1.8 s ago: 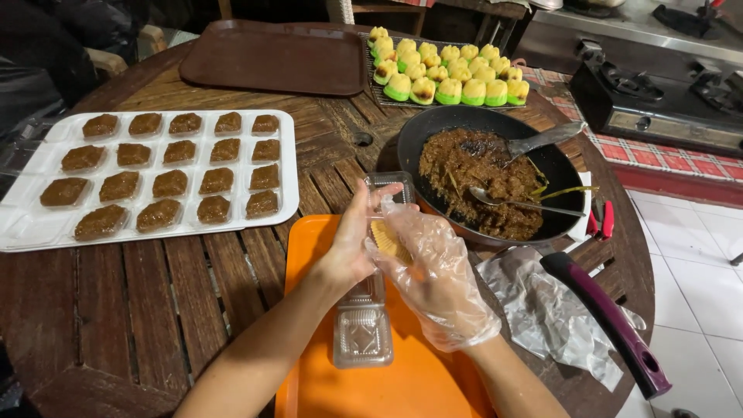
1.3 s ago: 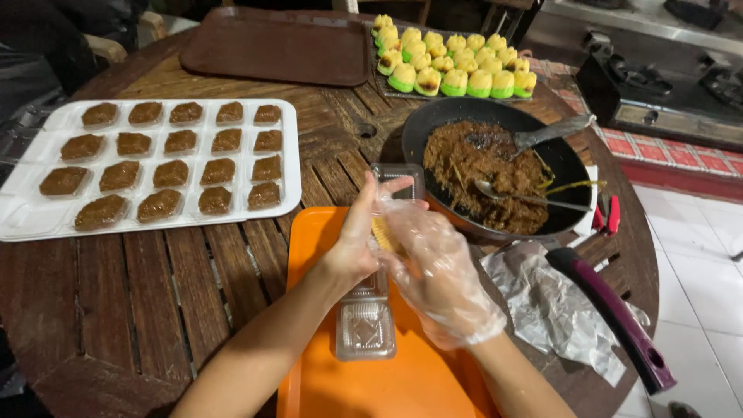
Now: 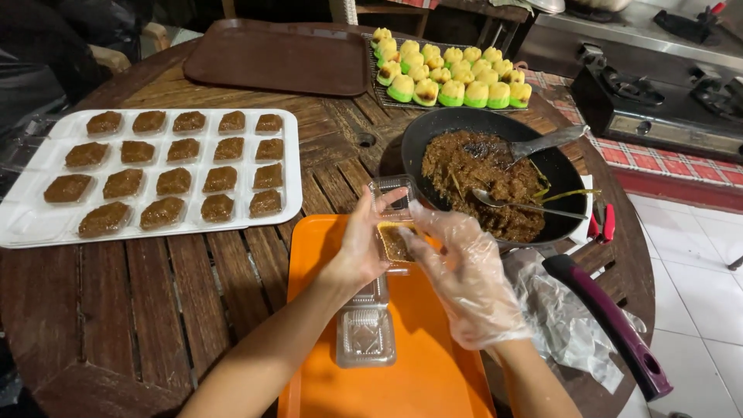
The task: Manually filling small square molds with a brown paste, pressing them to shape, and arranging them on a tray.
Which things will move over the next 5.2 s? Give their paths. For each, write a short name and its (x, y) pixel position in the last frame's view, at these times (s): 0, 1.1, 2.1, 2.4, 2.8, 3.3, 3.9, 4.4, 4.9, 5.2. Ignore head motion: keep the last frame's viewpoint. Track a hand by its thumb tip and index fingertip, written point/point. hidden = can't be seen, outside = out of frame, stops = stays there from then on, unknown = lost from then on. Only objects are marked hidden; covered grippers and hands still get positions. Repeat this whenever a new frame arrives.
small yellow square mold: (397, 243) (394, 256) (391, 243) (391, 251) (389, 253) (395, 248) (394, 249) (397, 258) (438, 222) (461, 226)
clear plastic clamshell container: (395, 222) (389, 229) (398, 225) (397, 226) (397, 225) (403, 226) (401, 226) (403, 235) (408, 246) (402, 233)
left hand: (362, 190)/(405, 195) (370, 186)/(393, 208) (367, 195)/(411, 212) (366, 196)/(408, 212) (369, 191)/(411, 208) (370, 199)/(411, 218) (370, 192)/(412, 211) (381, 205)/(411, 230) (381, 205)/(421, 232) (365, 192)/(417, 208)
right hand: (411, 260)/(407, 223) (395, 235)/(383, 225) (375, 264)/(374, 238) (407, 254)/(407, 233) (420, 286)/(420, 261) (425, 305)/(425, 275) (403, 280)/(398, 233) (410, 284)/(402, 235) (455, 212)/(443, 203) (473, 217)/(465, 197)

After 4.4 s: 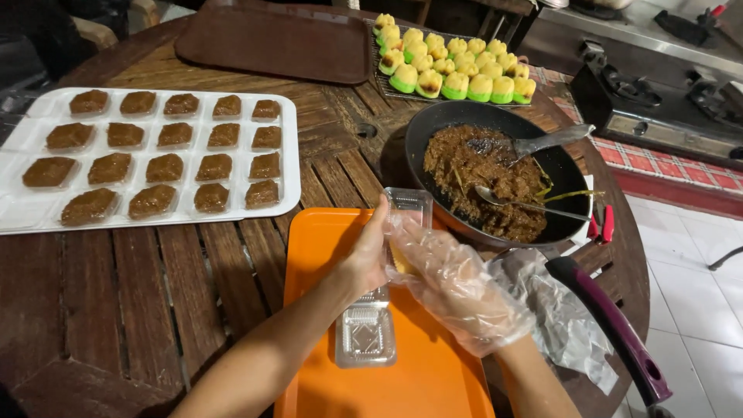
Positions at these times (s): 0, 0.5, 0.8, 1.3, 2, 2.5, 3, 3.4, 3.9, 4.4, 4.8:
small yellow square mold: (402, 255) (451, 221) (475, 226) (420, 276) (434, 268) (434, 268) (434, 268) hidden hidden hidden hidden
clear plastic clamshell container: (406, 231) (411, 243) (406, 229) (395, 214) (386, 210) (385, 210) (408, 230) (427, 256) (418, 232) (425, 248) (424, 249)
left hand: (384, 199)/(414, 225) (385, 199)/(425, 229) (370, 185)/(422, 204) (348, 174)/(404, 182) (344, 173)/(395, 179) (340, 175)/(393, 181) (366, 186)/(419, 208) (411, 200)/(445, 237) (382, 186)/(412, 186) (411, 205)/(418, 176) (404, 202)/(423, 185)
right hand: (412, 282)/(406, 231) (465, 211)/(453, 201) (485, 216)/(475, 195) (423, 232)/(415, 222) (423, 249)/(426, 240) (417, 256)/(413, 245) (465, 230)/(461, 219) (481, 226)/(480, 197) (492, 210)/(439, 212) (471, 227)/(418, 239) (463, 234)/(420, 234)

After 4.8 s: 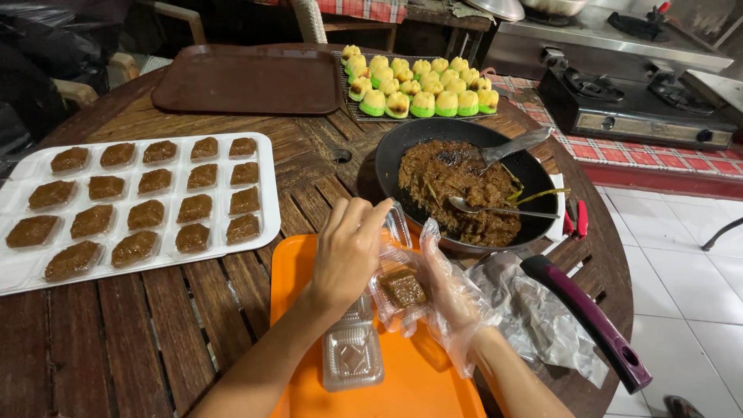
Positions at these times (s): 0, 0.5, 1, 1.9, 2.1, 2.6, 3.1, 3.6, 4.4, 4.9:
clear plastic clamshell container: (397, 260) (398, 264) (390, 277) (409, 248) (408, 250) (404, 254) (412, 240) (414, 238) (402, 246) (405, 239)
left hand: (373, 217)/(388, 200) (374, 219)/(388, 206) (357, 229)/(385, 205) (403, 294)/(394, 288) (412, 313)/(393, 305) (404, 311)/(384, 314) (389, 287)/(389, 294) (393, 275)/(391, 279) (388, 290)/(394, 302) (387, 285)/(383, 302)
right hand: (430, 242)/(395, 247) (430, 239)/(399, 253) (410, 263)/(389, 256) (439, 219)/(397, 237) (437, 214)/(394, 232) (436, 217)/(404, 238) (437, 216)/(410, 221) (441, 224)/(396, 232) (427, 248)/(386, 253) (439, 278)/(402, 243)

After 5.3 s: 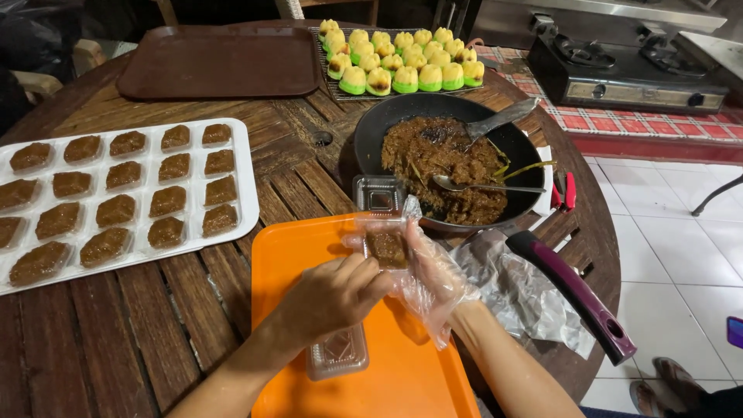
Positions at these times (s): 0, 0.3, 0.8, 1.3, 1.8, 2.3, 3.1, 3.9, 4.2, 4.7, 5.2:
clear plastic clamshell container: (382, 224) (381, 227) (384, 222) (396, 214) (398, 218) (391, 221) (381, 229) (376, 232) (378, 239) (377, 239) (347, 211)
left hand: (373, 274)/(384, 279) (381, 273)/(373, 281) (378, 272)/(379, 264) (372, 266)/(375, 251) (360, 242)/(360, 237) (342, 257)/(344, 256) (348, 254)/(347, 252) (345, 259)/(342, 254) (343, 260)/(344, 255) (340, 252)/(344, 257) (320, 223)/(316, 232)
right hand: (411, 367)/(401, 213) (412, 313)/(396, 230) (423, 348)/(418, 226) (428, 213)/(376, 211) (405, 214)/(381, 200) (398, 217)/(371, 212) (390, 215)/(359, 218) (371, 218)/(347, 218) (416, 215)/(354, 211) (402, 222)/(367, 211) (413, 218)/(376, 203)

